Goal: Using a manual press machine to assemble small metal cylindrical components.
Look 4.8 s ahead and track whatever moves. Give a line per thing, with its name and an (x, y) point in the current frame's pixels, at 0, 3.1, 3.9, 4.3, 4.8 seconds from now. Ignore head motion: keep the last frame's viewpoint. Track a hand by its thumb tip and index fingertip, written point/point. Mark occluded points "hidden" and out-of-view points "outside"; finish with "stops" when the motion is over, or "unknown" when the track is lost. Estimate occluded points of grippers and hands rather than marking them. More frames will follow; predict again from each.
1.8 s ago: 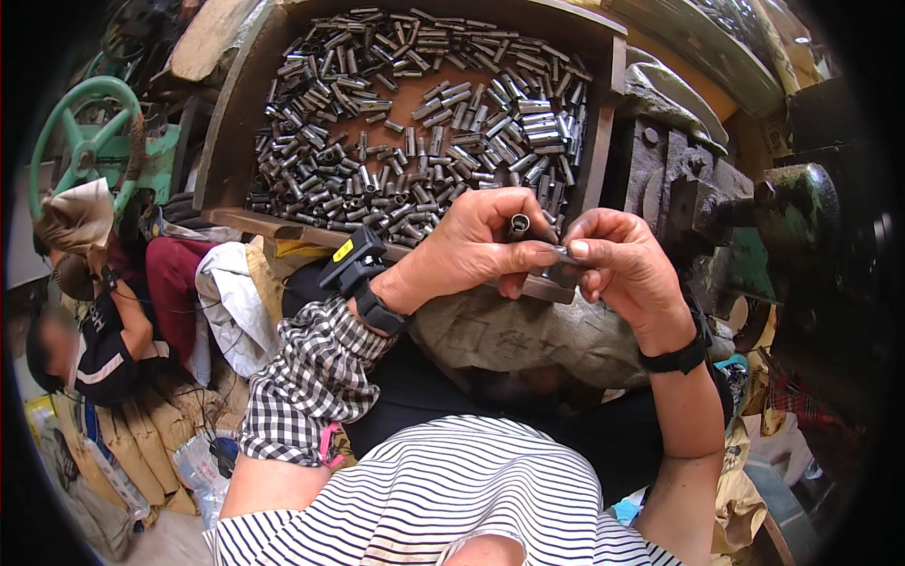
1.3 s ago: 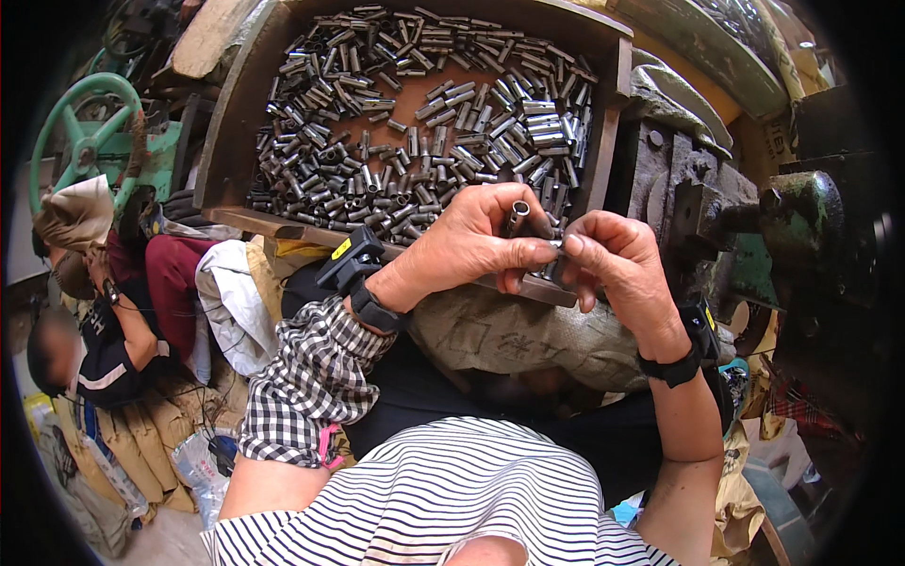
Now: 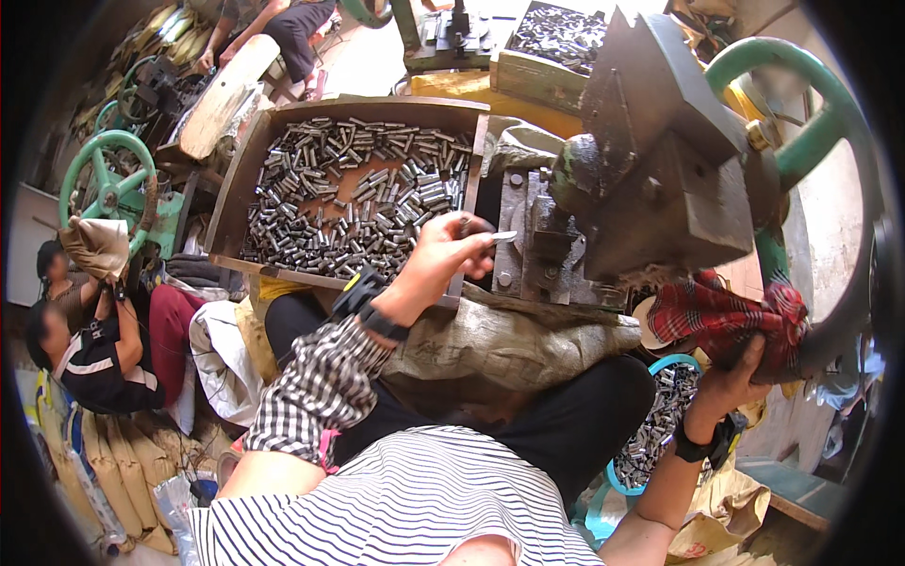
green press handwheel with red plaid cloth: (799, 205) (716, 321) stops
left hand: (487, 237)/(490, 233) (403, 256)/(408, 241) (394, 242)/(392, 233) (408, 243)/(412, 227) (423, 250)/(435, 244)

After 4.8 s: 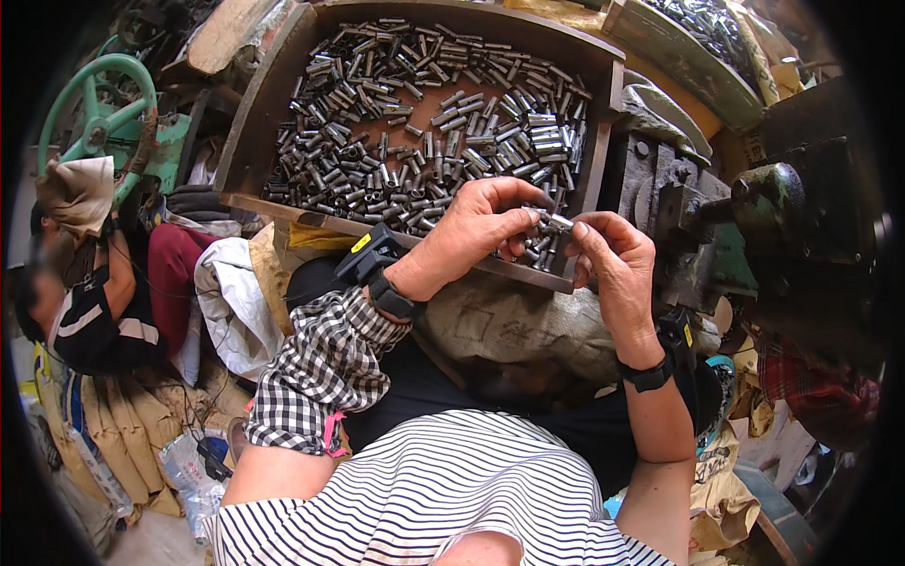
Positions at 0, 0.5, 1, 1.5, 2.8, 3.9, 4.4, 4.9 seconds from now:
shiny metal pin: (556, 221) (562, 226) (566, 241) (570, 248) (580, 247) hidden hidden hidden
dark hollow metal sleeve: hidden hidden hidden hidden hidden hidden (530, 199) (502, 186)
left hand: (537, 215)/(547, 207) (545, 220)/(551, 213) (548, 238)/(557, 228) (552, 245)/(565, 234) (564, 256)/(571, 246) (580, 222)/(582, 248) (525, 183)/(530, 210) (501, 188)/(505, 181)
right hand: (582, 226)/(573, 226) (587, 225)/(572, 230) (594, 233)/(580, 245) (595, 239)/(585, 251) (600, 243)/(587, 250) (564, 264)/(556, 270) (557, 208)/(570, 218) (565, 178)/(568, 168)

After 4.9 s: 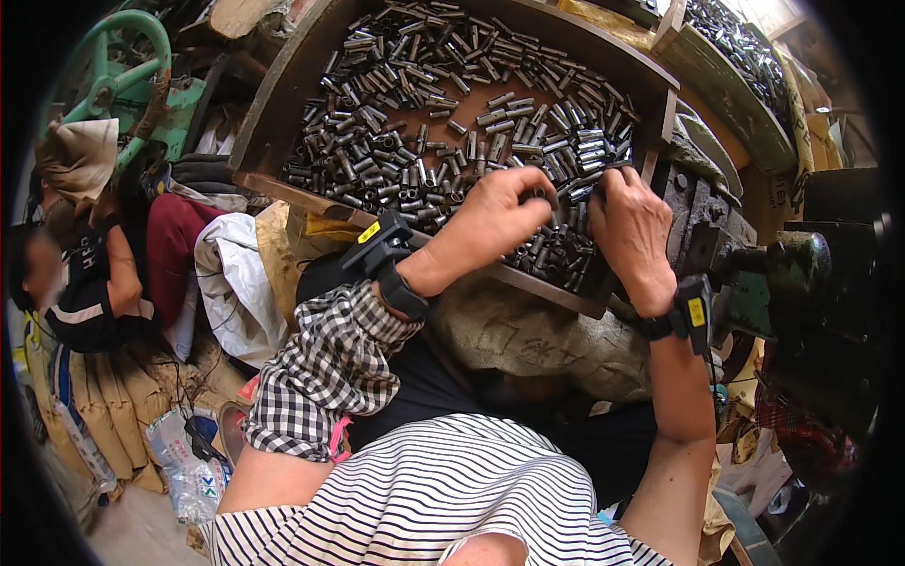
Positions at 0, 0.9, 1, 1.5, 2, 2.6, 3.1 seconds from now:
dark hollow metal sleeve: (546, 202) (567, 213) (569, 215) (581, 221) (578, 225) (576, 224) (578, 238)
left hand: (545, 204)/(550, 198) (524, 207)/(530, 204) (528, 206)/(531, 203) (596, 236)/(594, 238) (598, 246)/(595, 242) (597, 246)/(596, 244) (602, 260)/(599, 250)
right hand: (606, 201)/(611, 191) (607, 257)/(619, 239) (609, 256)/(617, 238) (635, 244)/(632, 241) (632, 246)/(626, 245) (627, 261)/(627, 254) (803, 491)/(814, 476)

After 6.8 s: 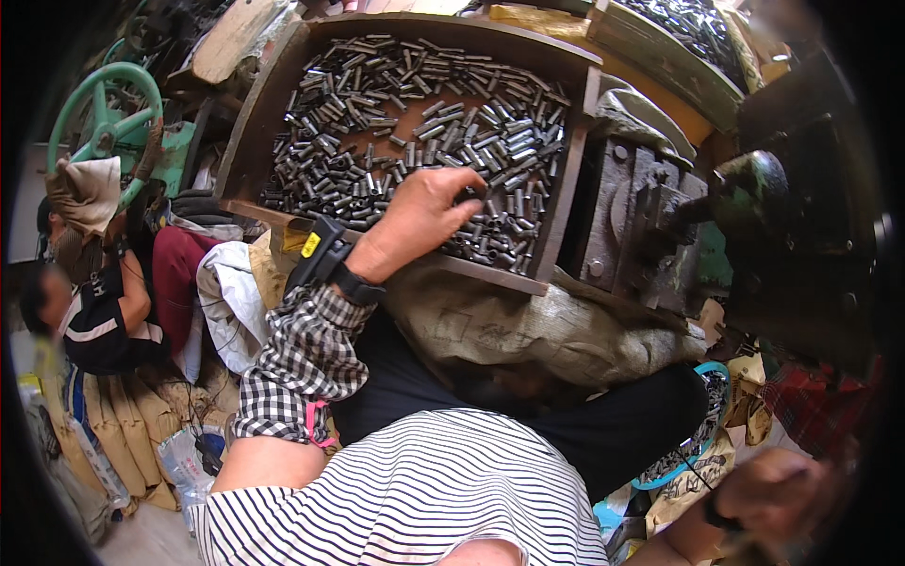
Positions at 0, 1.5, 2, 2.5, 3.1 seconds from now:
dark hollow metal sleeve: (474, 194) (512, 204) (516, 205) (521, 213) (520, 199)
left hand: (476, 202)/(479, 185) (517, 215)/(518, 208) (529, 210)/(526, 220) (525, 204)/(528, 208) (513, 196)/(521, 199)

